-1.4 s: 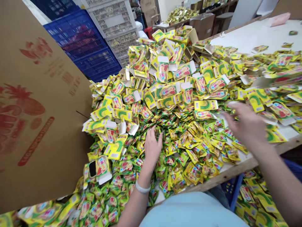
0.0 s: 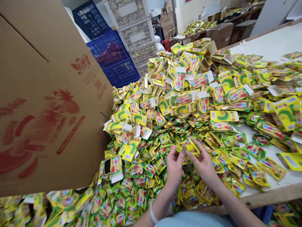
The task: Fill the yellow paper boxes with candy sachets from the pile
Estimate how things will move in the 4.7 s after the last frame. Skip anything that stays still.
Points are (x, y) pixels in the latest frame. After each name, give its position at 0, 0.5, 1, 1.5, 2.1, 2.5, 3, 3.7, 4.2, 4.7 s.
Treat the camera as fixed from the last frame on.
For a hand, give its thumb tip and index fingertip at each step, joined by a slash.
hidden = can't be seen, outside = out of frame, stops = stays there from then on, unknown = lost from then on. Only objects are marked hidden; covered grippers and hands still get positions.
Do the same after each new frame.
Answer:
yellow paper candy box: (126, 135) (125, 134) (170, 150) (179, 156) (186, 163) (188, 169) (211, 159) (187, 180) (202, 179) hidden
bunch of candy sachets: (188, 148) (204, 145) (197, 143) (189, 147) (191, 153) hidden hidden hidden hidden hidden
left hand: (185, 150)/(185, 148) (131, 136)/(122, 133) (178, 156)/(178, 151) (191, 166)/(186, 143) (197, 176)/(191, 146) (200, 188)/(191, 151) (193, 165)/(185, 143) (183, 147)/(183, 137) (184, 147)/(183, 136) (180, 143)/(179, 139)
right hand: (188, 151)/(191, 142) (204, 147)/(202, 148) (198, 147)/(195, 143) (190, 147)/(184, 150) (193, 159)/(186, 161) (196, 172)/(197, 181) (251, 134)/(247, 134) (183, 192)/(183, 159) (201, 196)/(196, 165) (282, 113)/(284, 104)

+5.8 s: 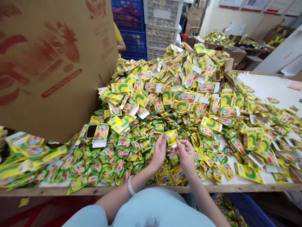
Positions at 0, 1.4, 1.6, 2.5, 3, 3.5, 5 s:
yellow paper candy box: hidden (206, 128) (201, 139) (178, 156) (171, 162) (171, 151) (170, 158)
bunch of candy sachets: (172, 139) (236, 163) (239, 151) (192, 151) (201, 162) hidden (179, 148)
left hand: (166, 136)/(169, 136) (207, 138)/(203, 130) (203, 153)/(201, 140) (187, 170)/(181, 164) (179, 172)/(179, 162) (169, 158)/(172, 144) (178, 171)/(173, 165)
right hand: (176, 143)/(177, 145) (239, 169)/(234, 167) (245, 154)/(238, 151) (194, 156)/(191, 157) (206, 165)/(206, 160) (185, 173)/(181, 174) (185, 154)/(176, 151)

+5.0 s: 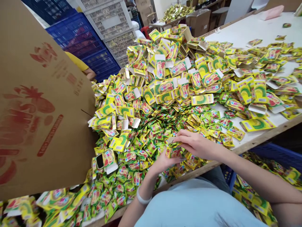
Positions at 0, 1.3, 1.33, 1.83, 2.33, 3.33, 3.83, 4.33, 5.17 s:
yellow paper candy box: (173, 152) (177, 162) (177, 162) (181, 168) hidden hidden hidden hidden hidden
yellow paper candy box: (122, 141) (122, 141) (122, 141) (122, 141) (122, 141) (122, 141) (122, 141) (122, 140) (160, 156)
bunch of candy sachets: (174, 141) (183, 150) (183, 150) hidden hidden hidden hidden hidden hidden
bunch of candy sachets: hidden hidden hidden hidden hidden (165, 150) (169, 144) (176, 143) (164, 145)
left hand: (184, 160)/(179, 157) (186, 179)/(180, 174) (186, 178)/(180, 173) (190, 184)/(188, 169) (165, 151)/(163, 145) (156, 146)/(158, 145) (167, 149)/(165, 144) (126, 138)/(121, 136) (174, 163)/(169, 156)
right hand: (180, 143)/(172, 144) (183, 153)/(183, 153) (183, 153)/(183, 153) (190, 169)/(192, 180) unknown

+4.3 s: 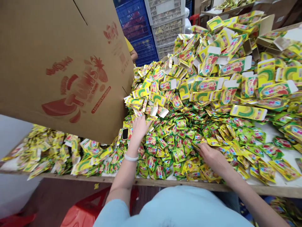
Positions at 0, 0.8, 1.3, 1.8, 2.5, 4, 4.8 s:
yellow paper candy box: (147, 122) (184, 151) (195, 166) hidden hidden hidden hidden
yellow paper candy box: (145, 124) (145, 124) (145, 124) (145, 124) (145, 124) (186, 152) (195, 161)
bunch of candy sachets: hidden hidden hidden hidden (192, 143) (192, 142) (203, 157)
left hand: (151, 121)/(147, 118) (197, 163)/(192, 155) (205, 186)/(205, 162) (183, 142)/(182, 133) (186, 142)/(186, 140) (193, 165)/(192, 138) (201, 178)/(197, 143)
right hand: (202, 150)/(196, 147) (192, 144)/(187, 145) (201, 168)/(199, 177) (239, 143)/(241, 137) (196, 144)/(196, 148) (194, 144)/(188, 144) (205, 162)/(203, 159)

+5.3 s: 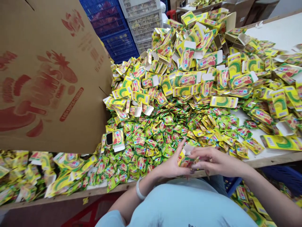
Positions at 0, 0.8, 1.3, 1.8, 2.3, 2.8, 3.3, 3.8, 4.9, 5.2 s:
yellow paper candy box: (118, 139) (118, 139) (118, 139) (118, 139) (118, 144) (134, 135) (179, 153) (179, 157) hidden hidden
bunch of candy sachets: hidden hidden (195, 133) (183, 137) (190, 139) (195, 137) (186, 143) (186, 149) hidden hidden
left hand: (194, 176)/(186, 140) (167, 139)/(168, 136) (180, 131)/(181, 133) (180, 138)/(180, 138) (117, 140)/(125, 136) (142, 143)/(140, 136) (192, 165)/(189, 155) (189, 170)/(185, 137) (156, 146)/(157, 139) (142, 138)/(142, 142)
right hand: (193, 164)/(191, 168) (201, 133)/(199, 131) (199, 132)/(199, 135) (184, 142)/(188, 131) (190, 143)/(189, 140) (196, 144)/(195, 137) (188, 147)/(184, 144) (189, 154)/(183, 149) unknown

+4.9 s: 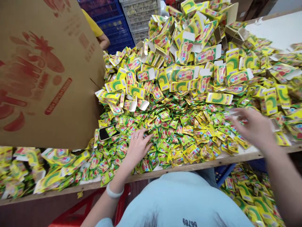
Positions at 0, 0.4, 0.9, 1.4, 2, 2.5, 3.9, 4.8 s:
yellow paper candy box: (131, 105) (131, 105) (131, 105) (131, 105) (141, 117) hidden (241, 116) hidden
bunch of candy sachets: hidden (198, 121) (169, 135) (183, 133) (195, 130) (180, 137) hidden hidden
left hand: (150, 142)/(152, 135) (135, 134)/(136, 137) (160, 135)/(161, 130) (162, 128)/(163, 120) (151, 124)/(145, 116) unknown

